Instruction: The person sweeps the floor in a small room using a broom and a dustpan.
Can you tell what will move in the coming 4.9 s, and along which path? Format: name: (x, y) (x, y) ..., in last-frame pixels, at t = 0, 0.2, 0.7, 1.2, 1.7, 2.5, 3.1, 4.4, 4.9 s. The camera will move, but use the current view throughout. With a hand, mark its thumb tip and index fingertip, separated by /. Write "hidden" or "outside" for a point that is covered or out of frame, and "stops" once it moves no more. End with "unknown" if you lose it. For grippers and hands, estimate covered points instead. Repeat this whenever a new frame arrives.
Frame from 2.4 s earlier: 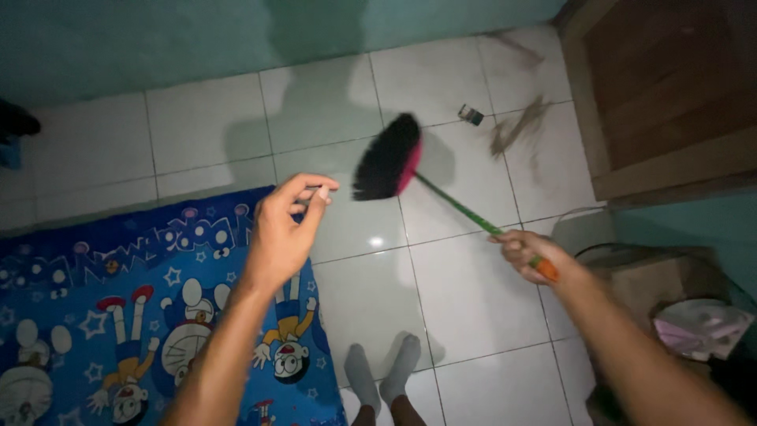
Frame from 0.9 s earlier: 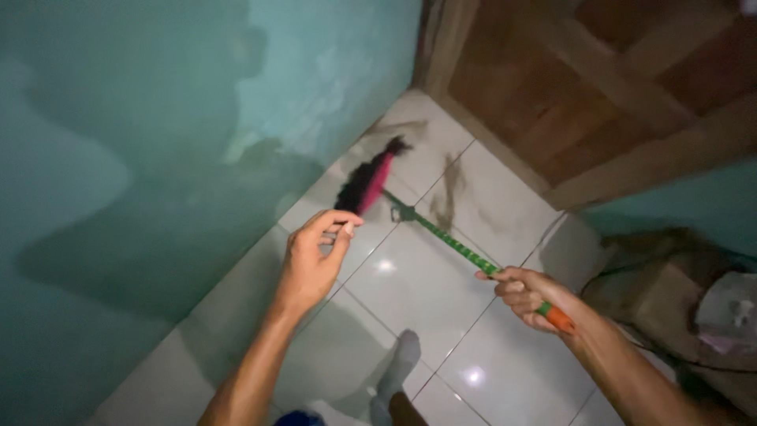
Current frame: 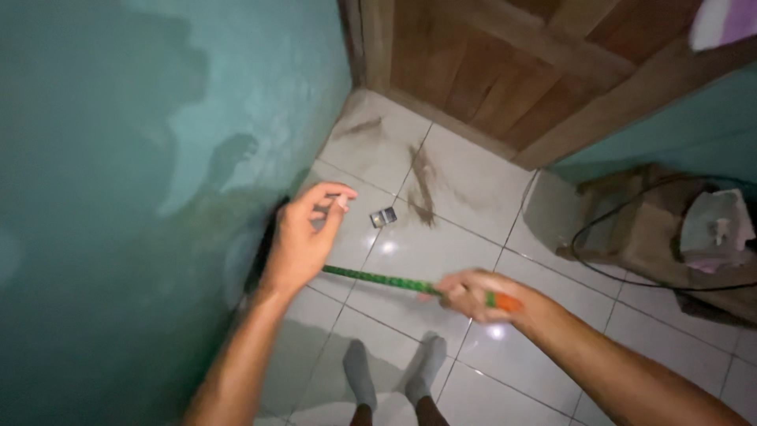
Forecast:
broom with green handle and pink head: (361, 276) (356, 243) (419, 168) (391, 145) (412, 153) (425, 173) (411, 177) (400, 159) (433, 163)
left hand: (343, 200)/(351, 195) (327, 216)/(337, 211) (358, 217)/(365, 214) (370, 215)/(376, 212) (385, 211)/(390, 209) (396, 210)/(402, 205) (396, 216)/(402, 211) (393, 214)/(399, 210) (407, 211)/(411, 208)
right hand: (442, 285)/(424, 297) (435, 233)/(422, 249) (480, 206)/(467, 212) (466, 179)/(445, 185) (467, 185)/(451, 191) (501, 222)/(481, 227) (479, 224)/(464, 229) (495, 216)/(471, 219) (497, 217)/(483, 222)

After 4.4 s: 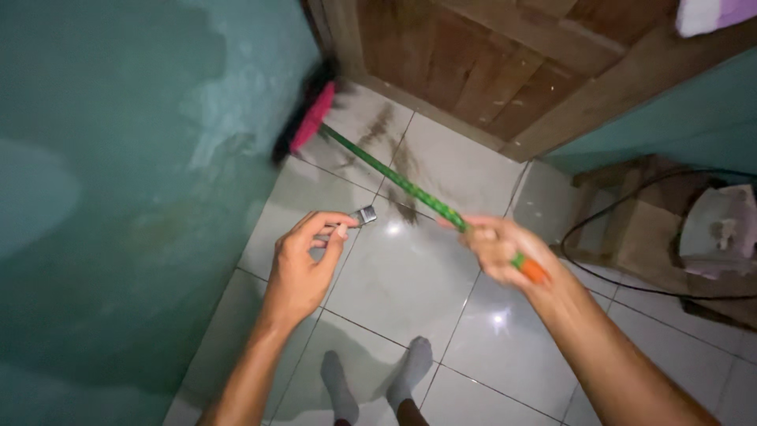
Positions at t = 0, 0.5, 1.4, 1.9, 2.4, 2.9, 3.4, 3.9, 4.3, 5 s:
broom with green handle and pink head: (367, 157) (408, 159) (459, 220) (323, 162) (327, 161) (301, 161) (327, 150) (319, 157) (353, 162) (356, 239)
long wooden stick: hidden hidden (225, 179) (225, 179) (225, 179) (225, 179) (225, 179) (234, 173) (193, 151) (165, 168)
left hand: (342, 228)/(350, 222) (357, 225)/(365, 220) (330, 240)/(339, 234) (261, 284)/(274, 275) (271, 275)/(273, 267) (282, 288)/(279, 282) (252, 255)/(242, 248) (236, 227)/(244, 225) (213, 185)/(202, 190) (163, 140)/(159, 119)
right hand: (472, 219)/(446, 223) (478, 218)/(464, 223) (524, 309)/(497, 298) (376, 203)/(353, 206) (400, 214)/(375, 215) (325, 203)/(304, 207) (321, 164)/(318, 168) (312, 172)/(307, 177) (369, 177)/(357, 175) (395, 248)/(393, 253)

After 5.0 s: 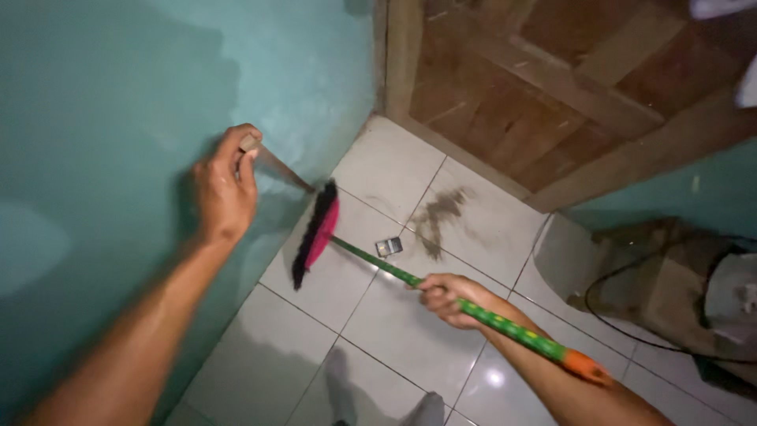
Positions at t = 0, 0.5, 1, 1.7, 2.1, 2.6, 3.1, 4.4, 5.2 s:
broom with green handle and pink head: (390, 269) (433, 213) (432, 194) (434, 204) (420, 186) (408, 188) (413, 191) (426, 209) (417, 222)
long wooden stick: (280, 168) (313, 144) (315, 123) (328, 115) (328, 116) (330, 123) (323, 123) (363, 30) (367, 119)
left hand: (250, 150)/(254, 131) (289, 149)/(299, 129) (300, 129)/(314, 103) (307, 123)/(324, 96) (307, 112)/(322, 83) (309, 106)/(323, 79) (302, 105)/(317, 77) outside (339, 111)/(339, 95)
right hand: (427, 282)/(426, 287) (461, 243)/(479, 254) (449, 210)/(459, 216) (468, 229)/(470, 233) (446, 203)/(435, 205) (430, 202)/(441, 211) (448, 216)/(437, 218) (444, 243)/(448, 245) (441, 250)/(455, 261)

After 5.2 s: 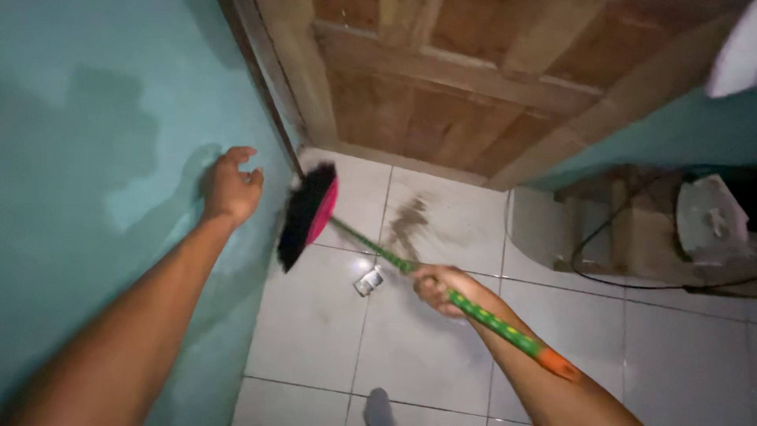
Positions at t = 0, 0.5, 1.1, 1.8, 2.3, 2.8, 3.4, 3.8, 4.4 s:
broom with green handle and pink head: (384, 253) (433, 273) (476, 271) (377, 288) (489, 294) (365, 366) (490, 327) (372, 380) (496, 279)
small cigarette pack: (368, 282) (368, 282) (368, 282) (368, 282) (432, 273) (451, 263) stops
left hand: (259, 171)/(252, 153) (266, 194)/(264, 175) (302, 252)/(303, 232) (305, 334)/(304, 314) (284, 367)/(282, 347) (258, 392)/(257, 370) (260, 401)/(260, 382) (266, 388)/(268, 369) (365, 326)/(367, 308)
right hand: (418, 273)/(436, 280) (472, 304)/(457, 302) (503, 292)/(495, 297) (411, 292)/(398, 298) (521, 310)/(532, 316) (399, 368)/(388, 378) (516, 342)/(532, 348) (414, 384)/(404, 392) (531, 289)/(525, 294)

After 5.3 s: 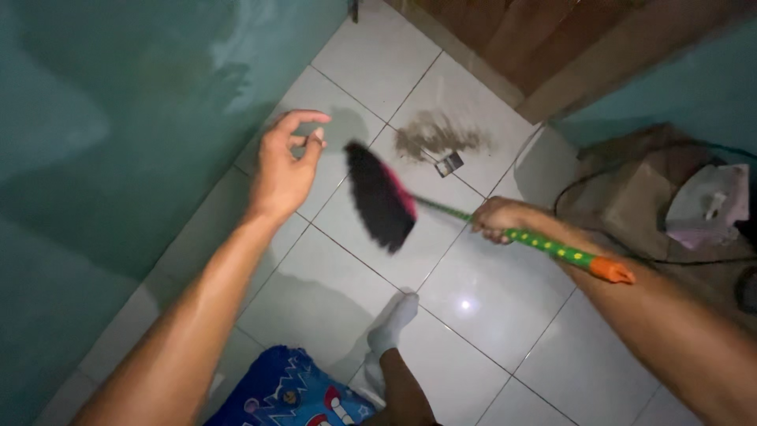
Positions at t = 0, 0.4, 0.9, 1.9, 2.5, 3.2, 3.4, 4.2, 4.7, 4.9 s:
broom with green handle and pink head: (450, 211) (456, 221) (415, 222) (395, 170) (493, 164) (491, 176) (522, 215) (530, 203) (489, 282) (512, 345)
left hand: (319, 133)/(325, 120) (313, 172)/(318, 155) (316, 206)/(322, 191) (362, 88)/(373, 78) (391, 49)/(401, 38) (417, 62)/(428, 54) (465, 65)/(477, 58) (504, 111)/(519, 108) (510, 99)/(528, 97) (565, 167)/(580, 170)
right hand: (477, 224)/(474, 232) (500, 243)/(486, 242) (440, 235)/(438, 240) (414, 182)/(427, 190) (527, 191)/(510, 190) (505, 199)/(503, 199) (540, 248)/(520, 235) (504, 234)/(505, 234) (482, 318)/(490, 305) (497, 381)/(511, 368)

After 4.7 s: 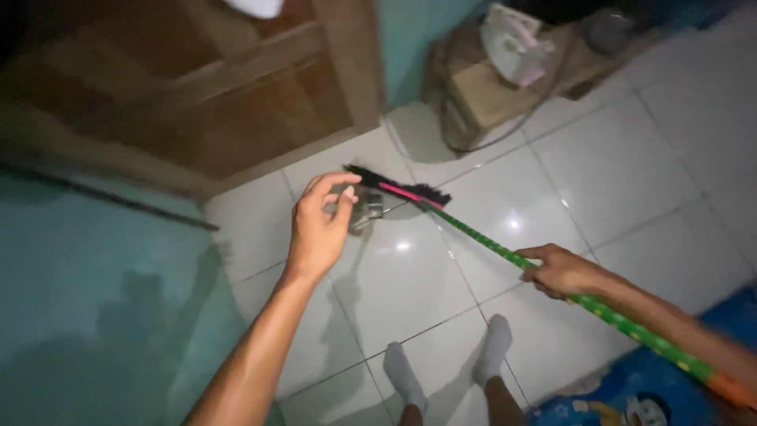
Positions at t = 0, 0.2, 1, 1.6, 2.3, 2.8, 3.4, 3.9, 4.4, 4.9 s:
broom with green handle and pink head: (497, 248) (563, 262) (573, 174) (604, 201) (603, 180) (567, 161) (660, 216) (574, 217) (490, 263) (500, 249)
left hand: (350, 193)/(356, 178) (427, 178)/(436, 167) (528, 201)/(537, 193) (529, 196)/(539, 188) (525, 179)/(533, 172) (523, 182)/(532, 172) (527, 168)/(538, 158) (459, 202)/(467, 195) (391, 177)/(403, 163) (324, 216)/(333, 204)
right hand: (526, 276)/(518, 256) (590, 298)/(584, 273) (580, 214)/(583, 187) (634, 241)/(624, 213) (669, 222)/(643, 196) (600, 207)/(587, 178) (691, 278)/(690, 248) (581, 252)/(586, 251) (507, 294)/(503, 275) (510, 261)/(507, 266)

